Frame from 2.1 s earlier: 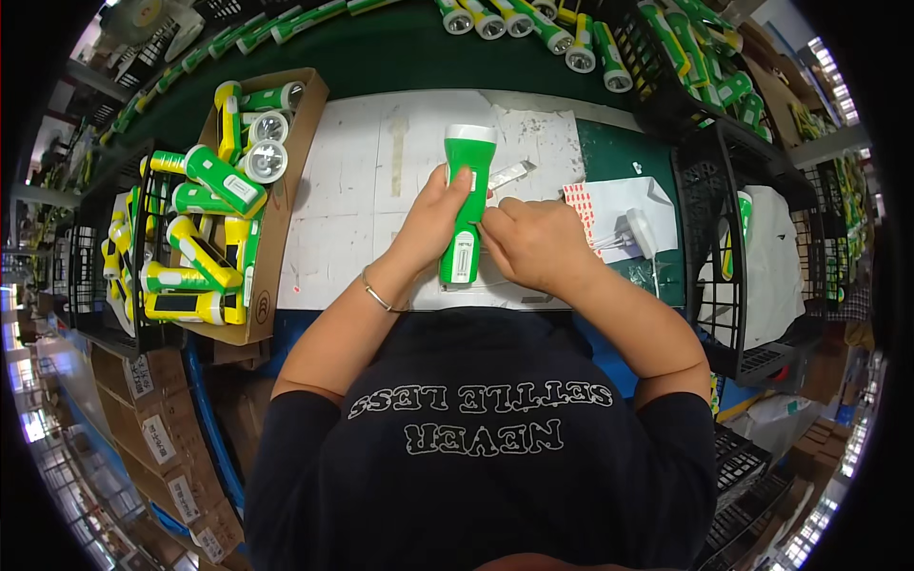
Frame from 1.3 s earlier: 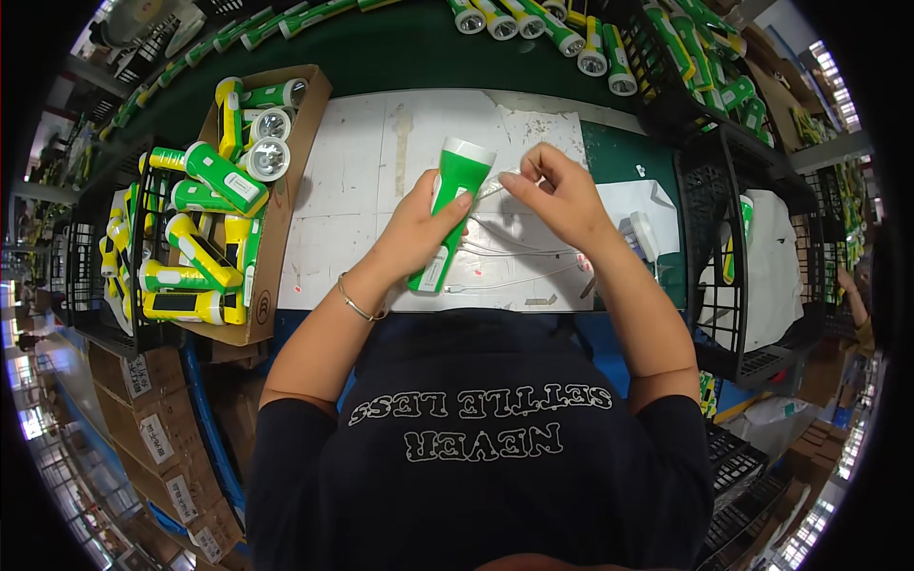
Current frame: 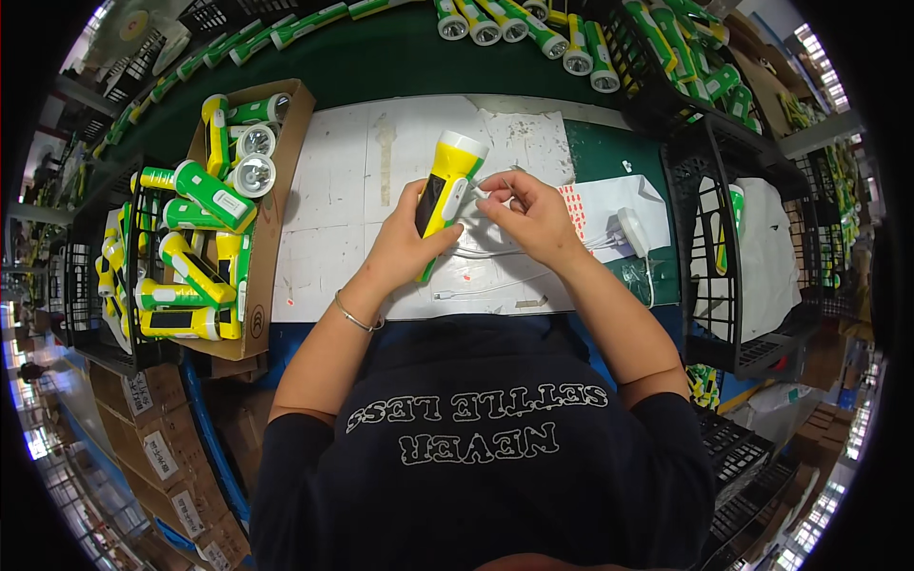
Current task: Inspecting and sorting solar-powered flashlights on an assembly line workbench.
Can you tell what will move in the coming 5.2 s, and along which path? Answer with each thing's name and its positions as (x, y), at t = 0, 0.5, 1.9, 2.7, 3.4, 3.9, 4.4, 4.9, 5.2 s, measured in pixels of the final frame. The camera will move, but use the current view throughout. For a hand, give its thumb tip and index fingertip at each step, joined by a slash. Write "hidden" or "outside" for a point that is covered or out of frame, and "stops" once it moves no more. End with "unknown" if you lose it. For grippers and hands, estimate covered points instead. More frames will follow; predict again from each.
green and yellow solar flashlight: (447, 200) (453, 201) (399, 176) (731, 217) (695, 192) stops
green and yellow solar flashlight: (598, 57) (598, 57) (598, 57) (598, 57) (598, 57) (601, 52) (485, 197) (448, 216) (452, 213)
white multi-head charging cable: (514, 251) (517, 257) (515, 259) (552, 255) stops
left hand: (458, 231)/(435, 192) (455, 229)/(435, 178) (418, 183)/(408, 168) (426, 184)/(463, 162) (430, 198)/(451, 182) (442, 187)/(460, 174) (487, 172)/(516, 180) (441, 175)/(465, 192) (447, 175)/(466, 184)
right hand: (484, 203)/(486, 198) (488, 211)/(491, 214) (490, 231)/(502, 211) (701, 219)/(713, 232) (591, 98)/(599, 71) (595, 100)/(588, 74) (538, 155)/(497, 120) (516, 204)/(517, 203) (492, 231)/(504, 230)

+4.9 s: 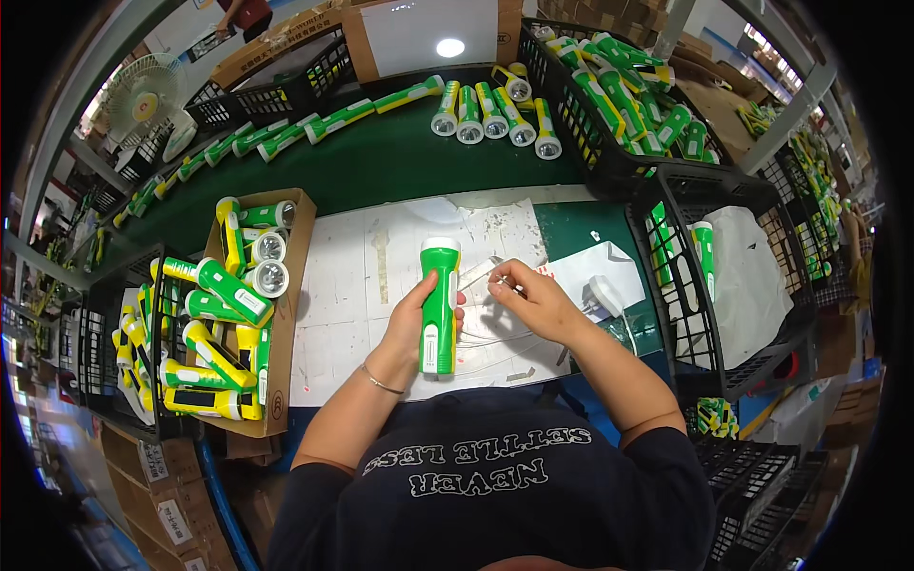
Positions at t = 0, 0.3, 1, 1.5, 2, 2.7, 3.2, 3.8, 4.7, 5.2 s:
green and yellow solar flashlight: (438, 307) (441, 304) (473, 332) (481, 330) (447, 308) (433, 309) (444, 305) (418, 292) (401, 273) (416, 275)
white multi-head charging cable: (507, 337) (507, 337) (507, 337) (507, 337) (507, 337) (507, 337) (507, 337) (486, 344) (490, 338) (491, 337)
left hand: (428, 271)/(451, 284) (433, 272)/(451, 276) (487, 267)/(484, 256) (477, 298)/(496, 299) (452, 276)/(455, 272) (446, 287)/(445, 271) (423, 338)/(423, 305) (435, 331)/(417, 292) (420, 300)/(391, 264) (428, 309)/(401, 268)
right hand: (493, 291)/(496, 288) (476, 316)/(488, 314) (457, 390)/(453, 388) (464, 364)/(458, 364) (479, 334)/(484, 325) (461, 319)/(499, 323) (488, 322)/(474, 266) (452, 315)/(455, 306) (469, 316)/(472, 315) (469, 316)/(469, 308)

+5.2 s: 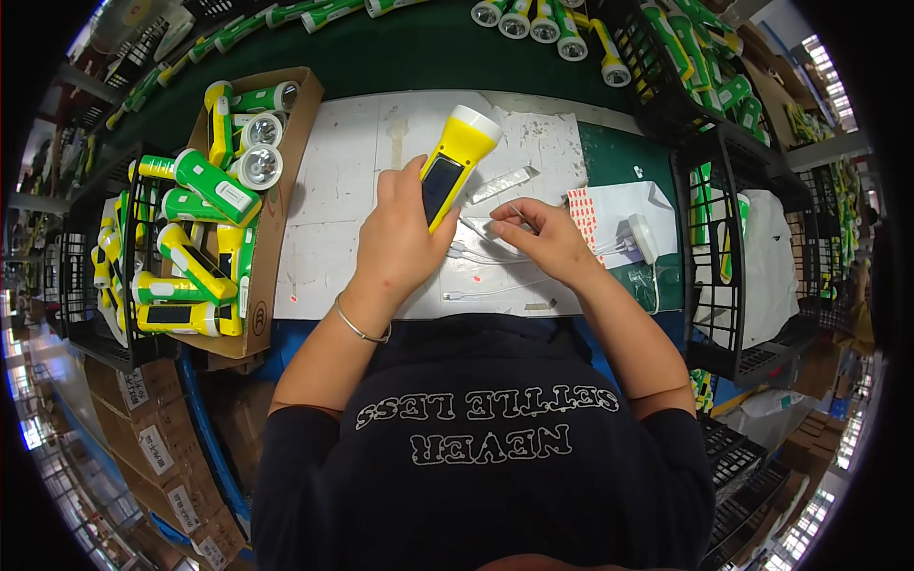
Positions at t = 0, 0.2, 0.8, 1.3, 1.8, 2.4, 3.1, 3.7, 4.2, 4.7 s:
green and yellow solar flashlight: (446, 174) (453, 182) (503, 261) (509, 266) (508, 274) (781, 206) (721, 223) stops
green and yellow solar flashlight: (607, 51) (607, 51) (607, 51) (607, 51) (607, 51) (607, 51) (613, 52) (530, 136) (470, 221) (470, 210)
left hand: (448, 217)/(423, 164) (442, 225)/(422, 162) (507, 322)/(499, 198) (510, 335)/(500, 209) (515, 338)/(499, 213) (496, 293)/(500, 194) (485, 272)/(482, 195) (541, 172)/(519, 99) (470, 180)/(488, 195) (472, 175)/(485, 178)
right hand: (494, 232)/(493, 222) (492, 235)/(490, 225) (558, 180)/(526, 169) (540, 196)/(526, 182) (551, 174)/(526, 206) (821, 232)/(803, 238) (597, 99)/(608, 70) (550, 97)/(550, 104) (537, 192)/(532, 181) (506, 239)/(515, 235)

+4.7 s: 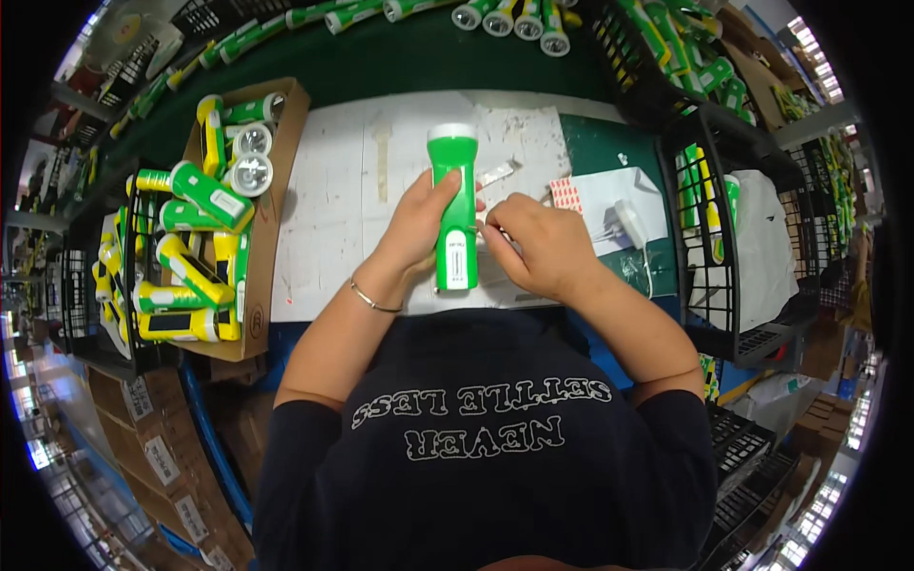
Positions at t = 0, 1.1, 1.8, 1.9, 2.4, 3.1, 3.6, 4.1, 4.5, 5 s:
green and yellow solar flashlight: (454, 208) (459, 208) (424, 207) (430, 206) (450, 195) (450, 199) (431, 197) (470, 175) (740, 202) hidden
white multi-head charging cable: (521, 252) (521, 252) (521, 252) (501, 263) (510, 248) (510, 248) (526, 252) stops
thin metal pin tool: (503, 234) hidden hidden hidden (504, 189) (500, 191) (494, 218) hidden hidden hidden
left hand: (454, 174)/(468, 177) (472, 228)/(460, 196) (434, 252)/(427, 205) (438, 249)/(427, 202) (458, 237)/(434, 183) (458, 235)/(433, 187) (473, 221)/(454, 169) (483, 218)/(472, 162) (462, 197)/(475, 178) (452, 196)/(462, 182)
right hand: (490, 233)/(498, 229) (496, 204)/(492, 169) (469, 221)/(471, 198) (461, 226)/(465, 210) (480, 210)/(485, 212) (475, 209)/(484, 214) (468, 237)/(473, 180) (495, 239)/(511, 199) (731, 214)/(741, 235) (843, 242)/(855, 233)

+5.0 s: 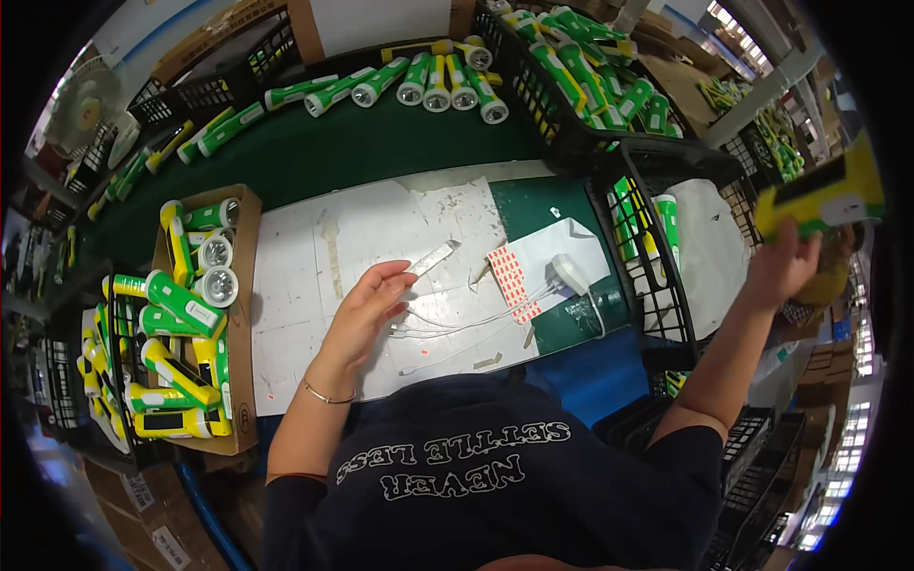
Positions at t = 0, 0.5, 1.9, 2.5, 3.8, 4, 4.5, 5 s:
green and yellow solar flashlight: (820, 197) (660, 202) (650, 202) stops
green and yellow solar flashlight: (484, 94) (484, 94) (396, 294) (401, 302) (435, 328) (438, 330) (408, 286) (387, 284)
thin metal pin tool: hidden hidden hidden hidden hidden hidden (443, 321) (433, 413)
left hand: (395, 286)/(403, 268) (396, 287)/(405, 271) (367, 262)/(418, 273) (387, 276)/(413, 283) (439, 269)/(444, 256) (427, 270)/(446, 260) (396, 263)/(404, 261) (332, 249)/(374, 250)
right hand: (780, 221)/(791, 207) (667, 225)/(683, 235) (458, 287)/(473, 283) (548, 363)/(543, 367) (418, 386)/(421, 392) (424, 385)/(421, 389) (456, 315)/(461, 320) (438, 411)/(450, 399)

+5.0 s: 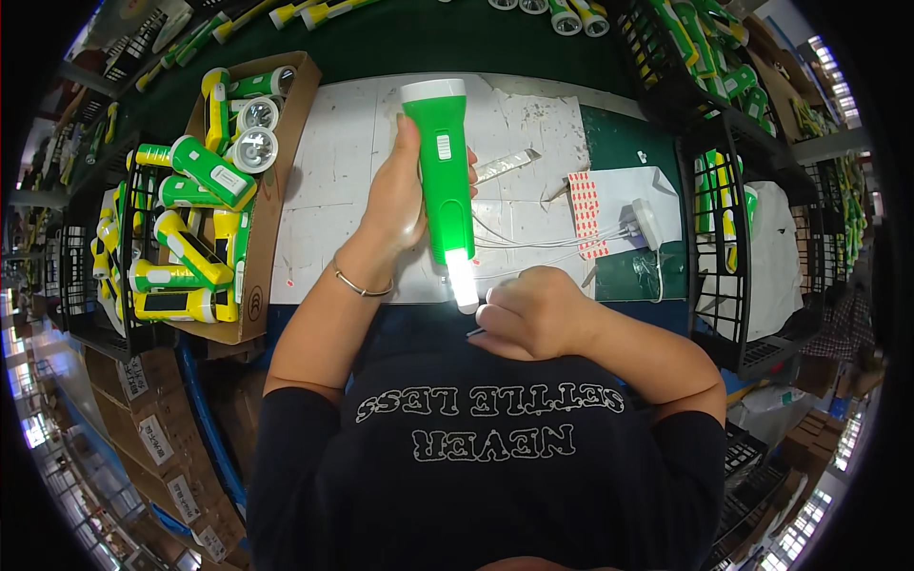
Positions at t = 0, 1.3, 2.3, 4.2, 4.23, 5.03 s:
green and yellow solar flashlight: (446, 186) (444, 191) (471, 182) (730, 111) (769, 143) (752, 199)
white multi-head charging cable: (536, 244) (514, 249) (530, 241) (548, 245) stops
thin metal pin tool: (476, 333) hidden hidden hidden hidden (635, 59)
left hand: (405, 120)/(451, 134) (455, 231)/(437, 179) (473, 216)/(454, 156) (488, 201)/(489, 144) (494, 202)/(497, 146) (486, 183)/(493, 148)
right hand: (482, 331)/(500, 321) (476, 213)/(480, 191) (502, 195)/(502, 196) (686, 182)/(704, 179) (719, 192)/(728, 200) (626, 61)/(641, 51)

